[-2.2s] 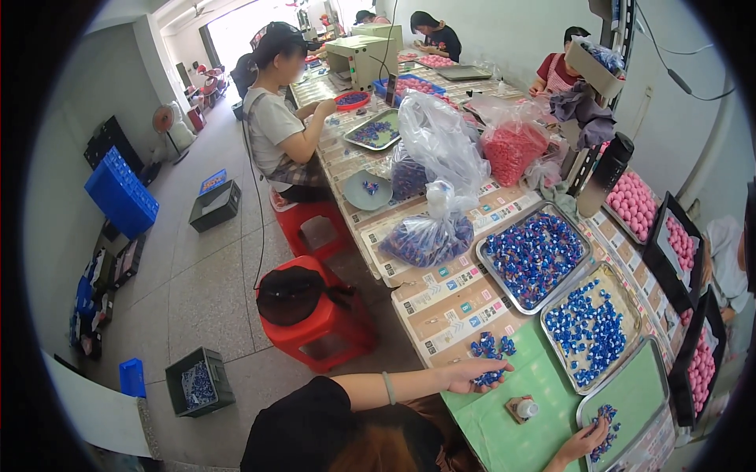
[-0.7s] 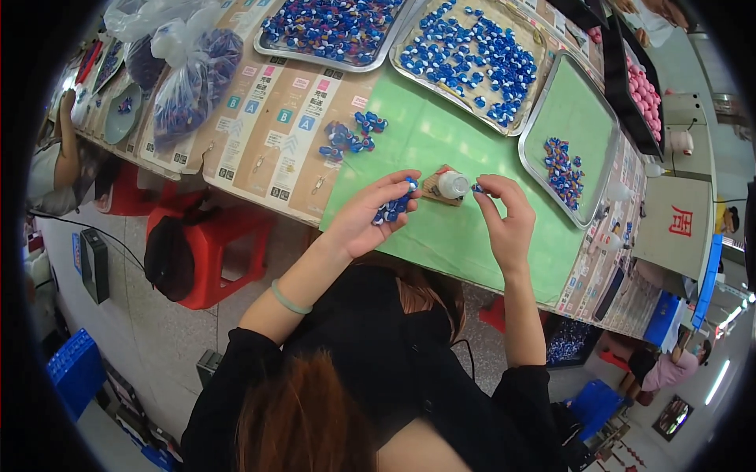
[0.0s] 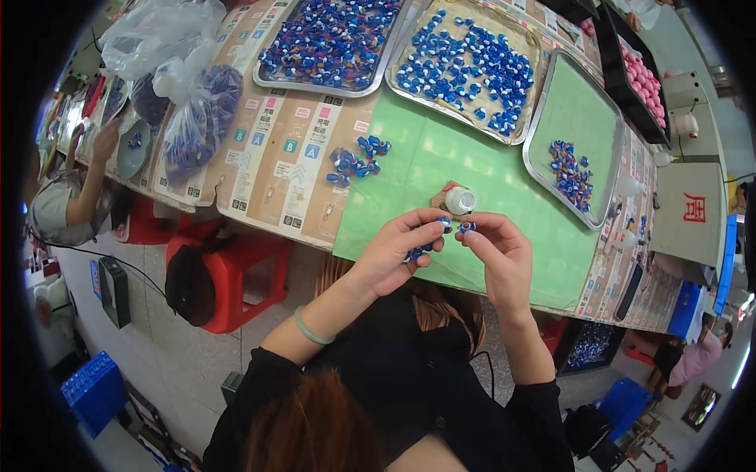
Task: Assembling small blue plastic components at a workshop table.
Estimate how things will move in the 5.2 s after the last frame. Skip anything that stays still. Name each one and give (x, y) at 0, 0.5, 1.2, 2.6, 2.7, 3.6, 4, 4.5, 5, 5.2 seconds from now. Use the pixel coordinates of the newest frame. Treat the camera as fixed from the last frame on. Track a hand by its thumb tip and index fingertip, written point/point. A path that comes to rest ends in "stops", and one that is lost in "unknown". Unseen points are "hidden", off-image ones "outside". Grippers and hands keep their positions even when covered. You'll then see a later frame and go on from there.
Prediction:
handful of blue plastic parts: (416, 251) (410, 232) (417, 235) (422, 233) (421, 230) hidden hidden hidden (375, 227) (402, 219)
small blue plastic cap piece: (467, 227) (455, 232) (448, 245) (448, 244) (447, 241) (396, 197) (373, 179) (379, 164) stops
blue and white plastic piece: (444, 224) (442, 230) (437, 240) (437, 237) (437, 234) (383, 195) (359, 178) (364, 162) stops
left hand: (436, 227)/(445, 218) (440, 240)/(444, 231) (441, 245)/(444, 238) (440, 241)/(444, 232) (440, 241)/(444, 232) (392, 205)/(389, 192) (366, 185)/(364, 173) (366, 169)/(362, 152) (384, 197)/(397, 192) (403, 193)/(422, 190)
right hand: (471, 235)/(470, 218) (459, 244)/(461, 233) (453, 249)/(453, 239) (451, 251)/(448, 241) (449, 249)/(447, 238) (454, 251)/(453, 243) (448, 246)/(445, 239) (450, 259)/(449, 252) (565, 179)/(566, 169) (560, 174)/(559, 163)

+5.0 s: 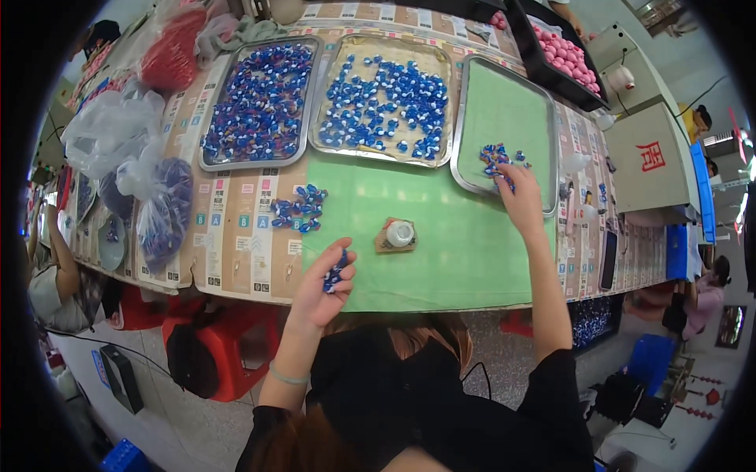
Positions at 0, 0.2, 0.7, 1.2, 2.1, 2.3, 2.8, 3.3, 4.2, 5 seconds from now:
handful of blue plastic parts: (334, 275) (356, 262) (359, 264) (355, 276) (363, 277) (367, 278) (376, 283) (374, 276) (348, 255) (338, 284)
small blue plastic cap piece: hidden hidden hidden (492, 191) (407, 232) (426, 221) (406, 251) (410, 267) (389, 246) (326, 235)
blue and white plastic piece: hidden hidden hidden hidden (367, 254) (372, 251) (389, 257) (397, 268) (372, 245) (316, 237)
left hand: (335, 247)/(346, 239) (351, 239)/(367, 232) (359, 238)/(372, 230) (357, 241)/(370, 237) (368, 248)/(380, 242) (373, 250)/(383, 245) (390, 258)/(398, 249) (400, 274)/(405, 260) (366, 254)/(367, 242) (335, 251)/(358, 248)
right hand: (505, 181)/(504, 171) (502, 176)/(498, 167) (510, 173)/(505, 154) (507, 187)/(497, 177) (427, 229)/(419, 218) (437, 229)/(433, 212) (419, 256)/(412, 241) (418, 273)/(416, 260) (445, 264)/(444, 255) (485, 155)/(486, 150)

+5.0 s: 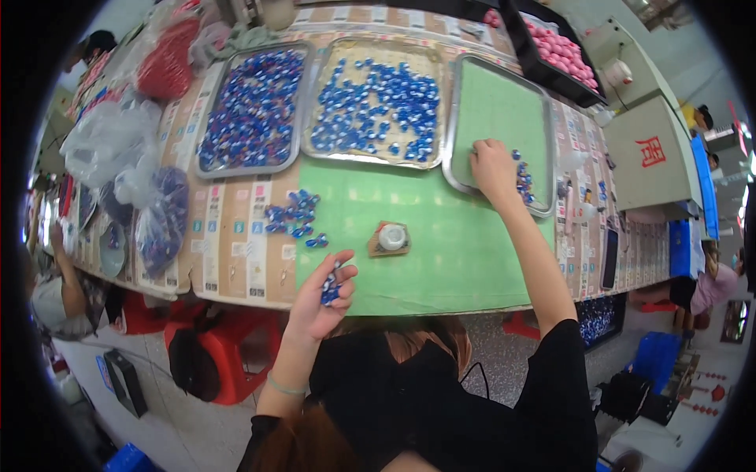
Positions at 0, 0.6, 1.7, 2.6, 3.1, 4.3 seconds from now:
handful of blue plastic parts: (331, 287) (349, 276) (371, 283) (360, 282) (317, 279) (353, 287)
small blue plastic cap piece: hidden (485, 175) (402, 250) (400, 274) (303, 243) (303, 243)
blue and white plastic piece: hidden hidden (388, 258) (387, 273) (293, 243) (293, 243)
left hand: (328, 253)/(350, 250) (344, 244)/(366, 240) (377, 259)/(386, 248) (382, 278)/(385, 267) (316, 248)/(330, 237) (359, 258)/(369, 250)
right hand: (479, 154)/(481, 148) (490, 177)/(485, 163) (412, 255)/(405, 240) (411, 279)/(406, 259) (494, 151)/(501, 145) (415, 232)/(408, 221)

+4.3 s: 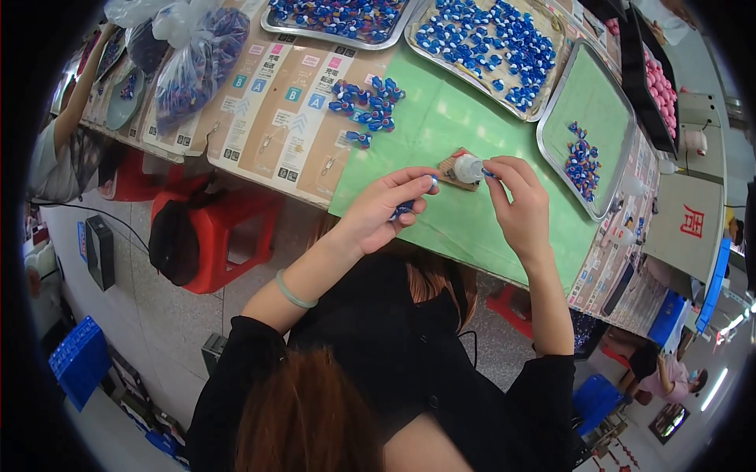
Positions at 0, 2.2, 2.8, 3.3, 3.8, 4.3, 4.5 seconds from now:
handful of blue plastic parts: (403, 209) (380, 201) (400, 190) (399, 190) (390, 171) (402, 198) (404, 200)
blue and white plastic piece: hidden hidden hidden hidden (407, 149) (422, 173) (423, 177)
left hand: (425, 180)/(435, 175) (391, 178)/(399, 170) (412, 166)/(421, 160) (408, 163)/(423, 165) (390, 138)/(422, 137) (413, 164)/(433, 165) (412, 163)/(434, 173)
right hand: (493, 177)/(492, 163) (572, 144)/(592, 136) (552, 146)/(555, 127) (553, 137)/(554, 130) (584, 134)/(582, 125) (538, 196)/(530, 171) (532, 195)/(523, 172)

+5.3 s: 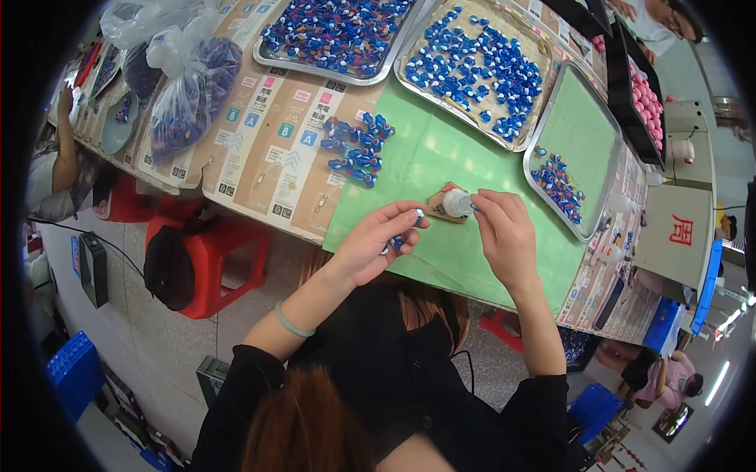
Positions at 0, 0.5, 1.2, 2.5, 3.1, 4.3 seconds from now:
handful of blue plastic parts: (395, 243) (413, 252) (392, 238) (399, 246) (397, 248) hidden
small blue plastic cap piece: (475, 206) (465, 231) (439, 242) (371, 184) stops
blue and white plastic piece: (419, 216) (447, 230) (427, 237) (360, 181) stops
small blue plastic cap piece: hidden hidden hidden (518, 214) (478, 205) (401, 218)
blue and white plastic piece: hidden hidden hidden (422, 225) (422, 220) (390, 214)
left hand: (410, 213)/(422, 209) (438, 232)/(445, 221) (419, 245)/(424, 234) (419, 221)/(432, 209) (417, 219)/(426, 212) (388, 223)/(389, 211)
right hand: (481, 213)/(480, 199) (469, 241)/(464, 224) (463, 253)/(468, 232) (523, 221)/(517, 200) (486, 215)/(486, 200) (487, 237)/(491, 218)

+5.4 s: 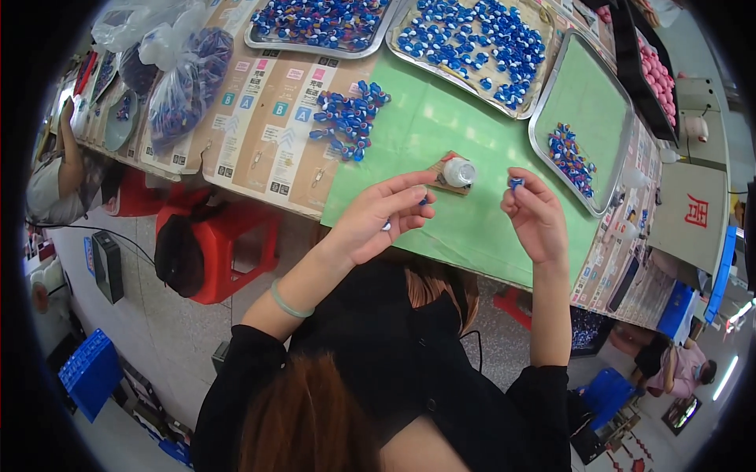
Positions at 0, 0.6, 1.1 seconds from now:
small blue plastic cap piece: (515, 183) (479, 177) (472, 203)
blue and white plastic piece: (423, 199) (428, 193) (456, 206)
left hand: (417, 189)/(433, 181) (419, 193)/(430, 184) (447, 207)/(456, 196)
right hand: (521, 190)/(513, 170) (486, 181)/(486, 169) (477, 212)/(473, 197)

